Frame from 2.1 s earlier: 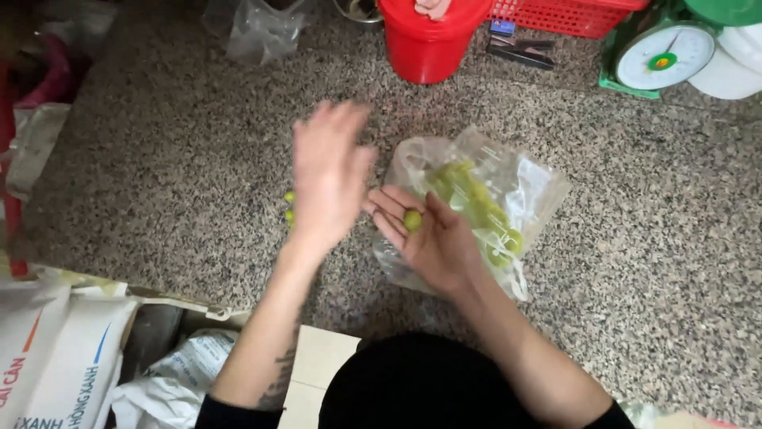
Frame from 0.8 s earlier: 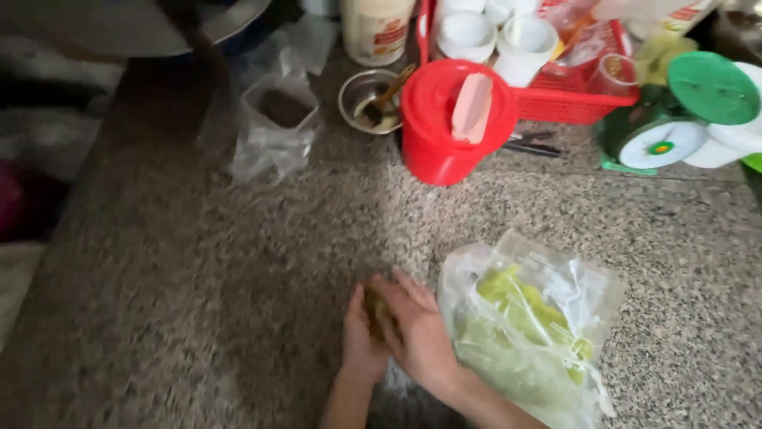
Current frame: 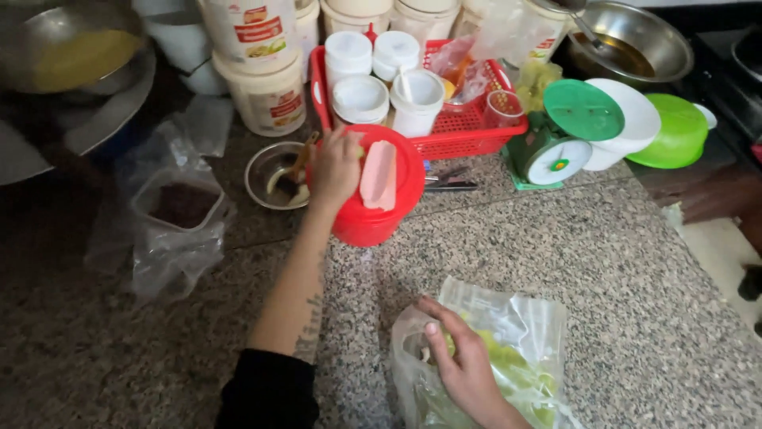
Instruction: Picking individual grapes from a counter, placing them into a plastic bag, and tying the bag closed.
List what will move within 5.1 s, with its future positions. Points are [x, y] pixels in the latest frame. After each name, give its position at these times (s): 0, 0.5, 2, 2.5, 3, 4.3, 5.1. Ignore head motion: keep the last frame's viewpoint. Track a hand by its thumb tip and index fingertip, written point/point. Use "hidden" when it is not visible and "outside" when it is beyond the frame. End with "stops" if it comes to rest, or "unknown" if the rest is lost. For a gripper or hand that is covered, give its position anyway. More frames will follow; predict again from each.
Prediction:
clear plastic bag of green grapes: [494, 363] [494, 359] [528, 401] outside outside hidden [517, 424]
left hand: [350, 136]/[365, 139] [312, 123]/[330, 123] [517, 350]/[508, 340] [663, 399]/[651, 395] [675, 413]/[681, 415] [616, 418]/[618, 390] outside/[597, 415]
right hand: [430, 326]/[417, 303] [449, 326]/[431, 308] outside outside outside [508, 290]/[495, 299] [641, 421]/[625, 413]

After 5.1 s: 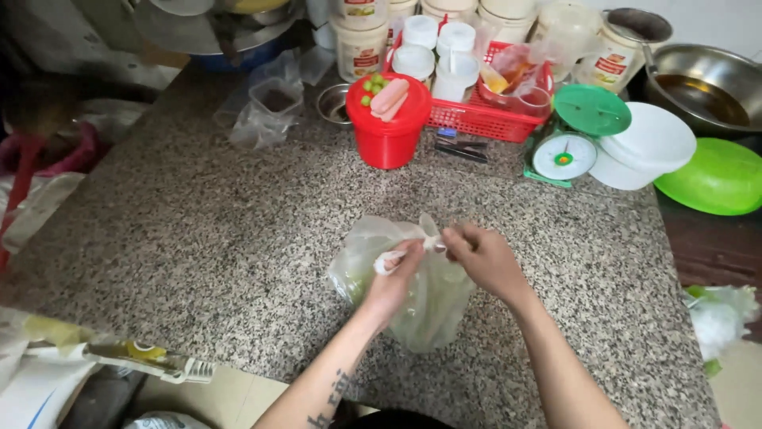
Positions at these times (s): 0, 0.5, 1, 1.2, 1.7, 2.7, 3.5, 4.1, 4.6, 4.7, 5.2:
clear plastic bag of green grapes: [407, 284] [402, 276] [402, 271] [400, 273] [400, 259] [402, 275] [403, 275] [404, 279] [408, 282] [407, 287] [422, 290]
left hand: [419, 245]/[431, 240] [350, 273]/[347, 288] [370, 251]/[383, 278] [353, 262]/[344, 298] [429, 218]/[434, 241] [458, 249]/[485, 222] [418, 266]/[418, 268] [418, 251]/[418, 253] [410, 280]/[408, 282] [410, 291]/[406, 297] [427, 333]/[434, 282]
right hand: [441, 228]/[445, 239] [470, 220]/[474, 224] [463, 207]/[464, 221] [466, 215]/[460, 216] [423, 200]/[427, 215] [415, 254]/[404, 267] [421, 265]/[409, 248] [426, 256]/[429, 244] [438, 253]/[431, 258] [441, 257]/[434, 261] [440, 311]/[434, 323]

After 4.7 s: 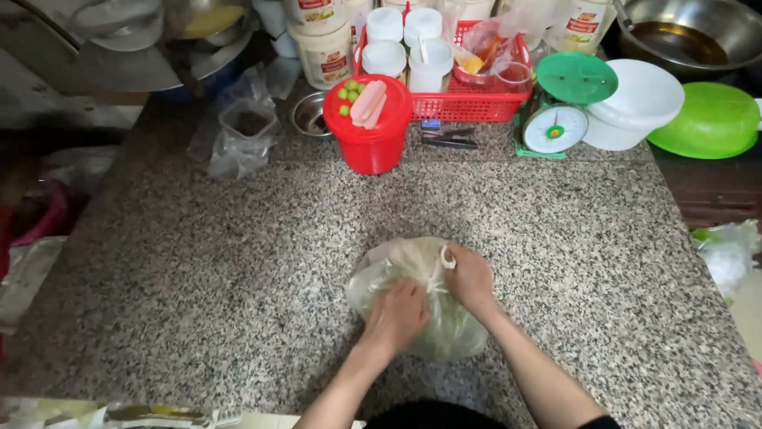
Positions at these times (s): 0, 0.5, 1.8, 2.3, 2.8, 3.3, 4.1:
clear plastic bag of green grapes: [419, 298] [436, 302] outside outside outside outside outside
left hand: [424, 304]/[420, 310] [448, 343]/[446, 290] outside outside outside outside outside
right hand: [446, 259]/[440, 264] [460, 324]/[455, 335] outside outside outside outside unknown

